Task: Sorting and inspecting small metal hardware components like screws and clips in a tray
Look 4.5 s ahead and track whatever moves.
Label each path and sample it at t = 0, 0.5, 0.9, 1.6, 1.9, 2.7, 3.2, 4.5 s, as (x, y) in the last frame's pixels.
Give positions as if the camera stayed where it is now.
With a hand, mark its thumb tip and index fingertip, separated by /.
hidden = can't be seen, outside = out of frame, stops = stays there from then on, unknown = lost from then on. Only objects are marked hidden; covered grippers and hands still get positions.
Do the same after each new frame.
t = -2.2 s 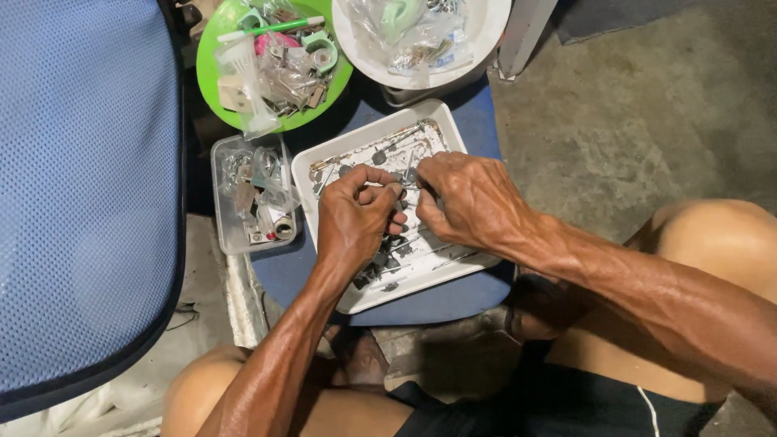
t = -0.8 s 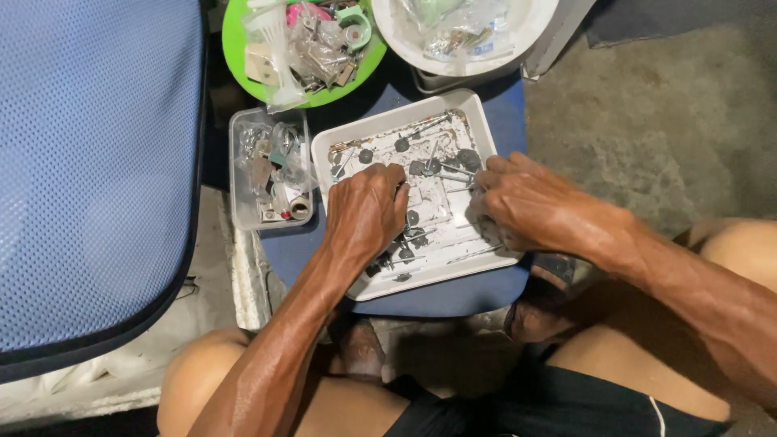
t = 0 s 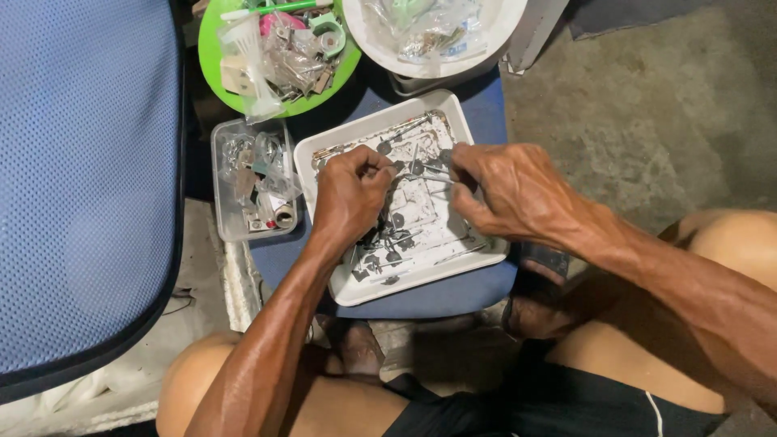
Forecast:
metal roofing nail: (439, 178) (413, 190) (413, 190) hidden hidden hidden hidden hidden
metal roofing nail: hidden hidden hidden hidden hidden hidden (427, 149) (376, 167)
left hand: (391, 177)/(393, 177) (390, 195)/(392, 188) (404, 194)/(409, 190) (400, 222)/(410, 217) (370, 169)/(372, 171) (360, 187)/(355, 169) (403, 180)/(400, 188) (351, 170)/(357, 155)
right hand: (457, 191)/(463, 184) (432, 193)/(436, 194) (419, 194)/(429, 192) (462, 224)/(457, 214) (485, 268)/(467, 249) (411, 181)/(405, 176) (448, 147)/(428, 148) (399, 175)/(384, 172)

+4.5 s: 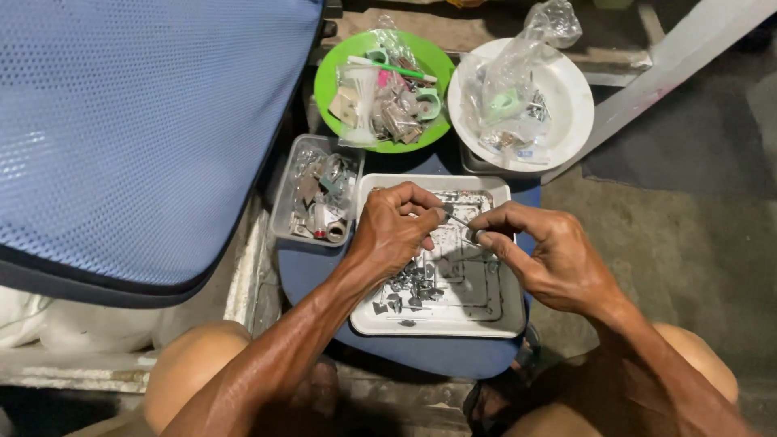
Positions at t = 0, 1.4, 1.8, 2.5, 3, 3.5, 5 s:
metal roofing nail: hidden hidden hidden hidden (495, 230) (487, 240) (438, 265)
bunch of nails with dark washers: (415, 285) (415, 285) (417, 277) (418, 226) (407, 213) stops
left hand: (436, 216)/(442, 206) (414, 241)/(406, 239) (406, 285)/(403, 257) (406, 222)/(421, 203) (391, 258)/(405, 274) (413, 280)/(411, 284) (430, 267)/(440, 258)
right hand: (484, 235)/(472, 228) (458, 244)/(458, 239) (483, 230)/(472, 227) (490, 265)/(493, 251) (512, 233)/(514, 239) (493, 246)/(498, 237) (443, 273)/(446, 255)

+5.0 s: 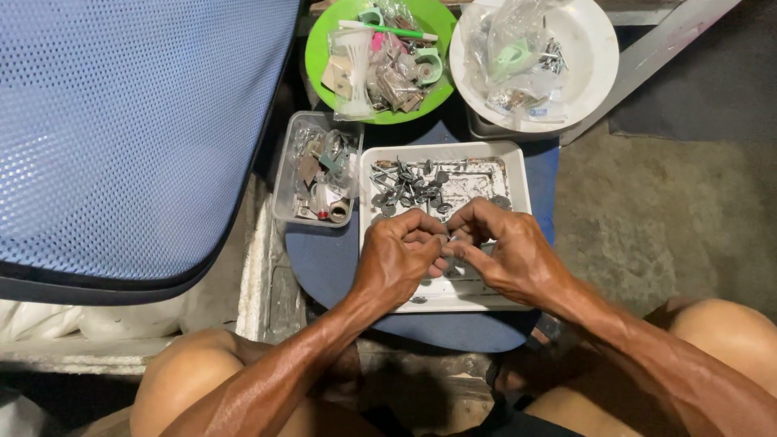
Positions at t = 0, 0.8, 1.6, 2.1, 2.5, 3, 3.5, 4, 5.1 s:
metal roofing nail: hidden hidden (477, 225) (473, 234) (472, 237) (447, 235) (449, 240) (450, 239) hidden
left hand: (437, 242)/(447, 232) (387, 269)/(393, 268) (412, 278)/(401, 274) (376, 238)/(384, 234) (398, 232)/(395, 235) (426, 234)/(430, 227) (437, 243)/(444, 239) (437, 245)/(447, 237) (448, 233)/(439, 232)
right hand: (450, 247)/(453, 229) (521, 252)/(504, 237) (488, 235)/(494, 236) (489, 238)/(487, 236) (488, 243)/(484, 241) (465, 246)/(461, 248) (460, 254)/(453, 243) (456, 249)/(464, 246) (511, 257)/(500, 237)

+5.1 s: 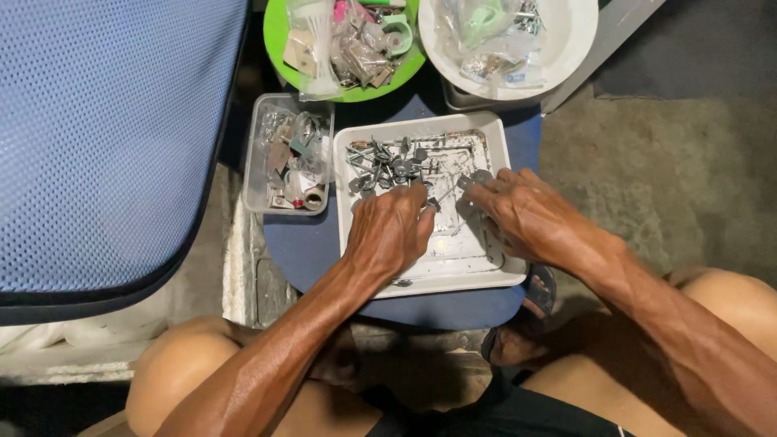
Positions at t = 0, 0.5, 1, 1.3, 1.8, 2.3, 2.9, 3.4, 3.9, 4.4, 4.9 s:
metal roofing nail: hidden (511, 216) (505, 178) (486, 179) (469, 179) (470, 176) (495, 156) (499, 146) (502, 147) (472, 170) (478, 171)
dark gray rubber washer: hidden hidden hidden hidden hidden hidden hidden hidden (477, 165) (453, 162) (475, 170)
left hand: (428, 211)/(420, 211) (447, 180)/(445, 194) (459, 182)/(462, 185) (452, 169)/(462, 162) (446, 171)/(448, 162) (446, 172)/(453, 163) (433, 181)/(433, 182) (469, 172)/(475, 173) (460, 170)/(472, 160) (442, 170)/(447, 157) (462, 176)/(470, 164)
right hand: (496, 231)/(484, 211) (515, 240)/(533, 228) (509, 204)/(525, 195) (497, 200)/(494, 188) (478, 193)/(479, 185) (477, 188)/(478, 184) (507, 167)/(503, 153) (506, 159)/(505, 144) (508, 163)/(502, 141) (487, 182)/(476, 171) (483, 182)/(478, 158)

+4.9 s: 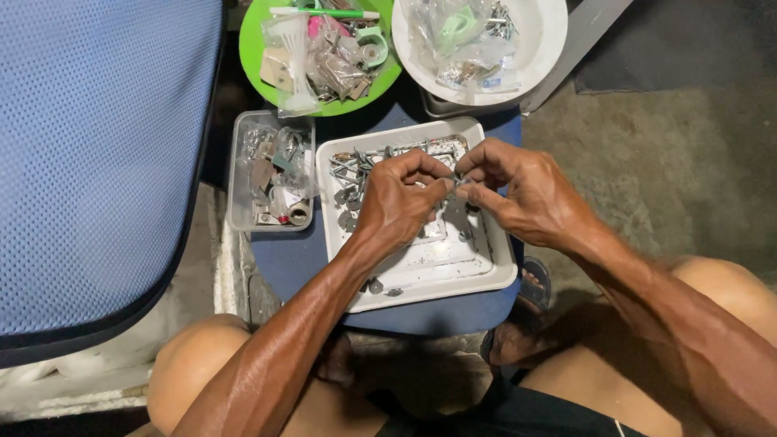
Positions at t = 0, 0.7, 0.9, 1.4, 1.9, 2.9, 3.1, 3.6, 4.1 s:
metal roofing nail: hidden hidden hidden (417, 189) (416, 210) (496, 136) (484, 143) (483, 145) (477, 147)
left hand: (444, 187)/(451, 175) (367, 174)/(379, 165) (381, 184)/(392, 171) (426, 197)/(414, 185) (417, 215)/(406, 199) (441, 199)/(444, 195) (462, 194)/(457, 202) (454, 194)/(455, 195) (455, 203)/(449, 207)
right hand: (465, 192)/(458, 169) (448, 184)/(444, 173) (451, 201)/(447, 195) (427, 205)/(418, 173) (421, 214)/(424, 212) (494, 124)/(492, 118) (485, 130)/(483, 122) (483, 135)/(483, 127) (475, 154)/(474, 147)

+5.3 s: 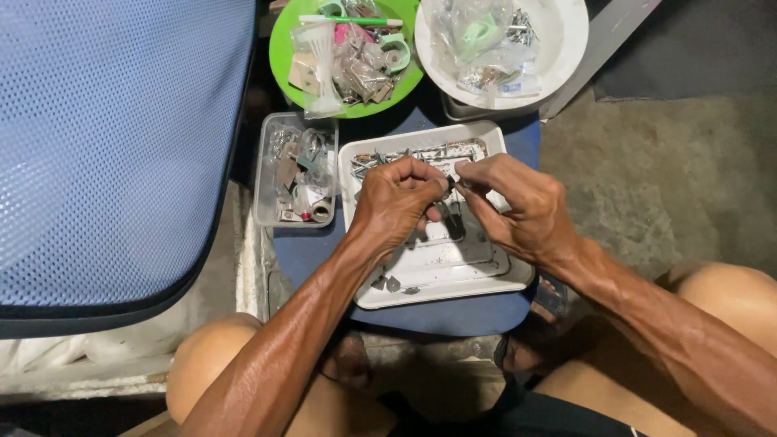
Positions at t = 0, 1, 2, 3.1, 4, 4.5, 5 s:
metal roofing nail: (456, 182) (453, 219) hidden hidden hidden hidden hidden
metal roofing nail: hidden hidden (485, 244) (463, 200) hidden hidden hidden
dark gray rubber washer: (449, 183) (459, 231) hidden hidden hidden hidden hidden
left hand: (444, 188)/(442, 182) (436, 184)/(441, 181) (486, 175)/(482, 176) (451, 193)/(461, 190) (383, 184)/(393, 186) (360, 189)/(371, 190) (363, 264)/(368, 264)
right hand: (464, 184)/(453, 175) (483, 215)/(476, 205) (480, 240)/(489, 241) (469, 200)/(466, 191) (468, 194)/(466, 192) (404, 241)/(396, 241) (434, 262)/(422, 249)

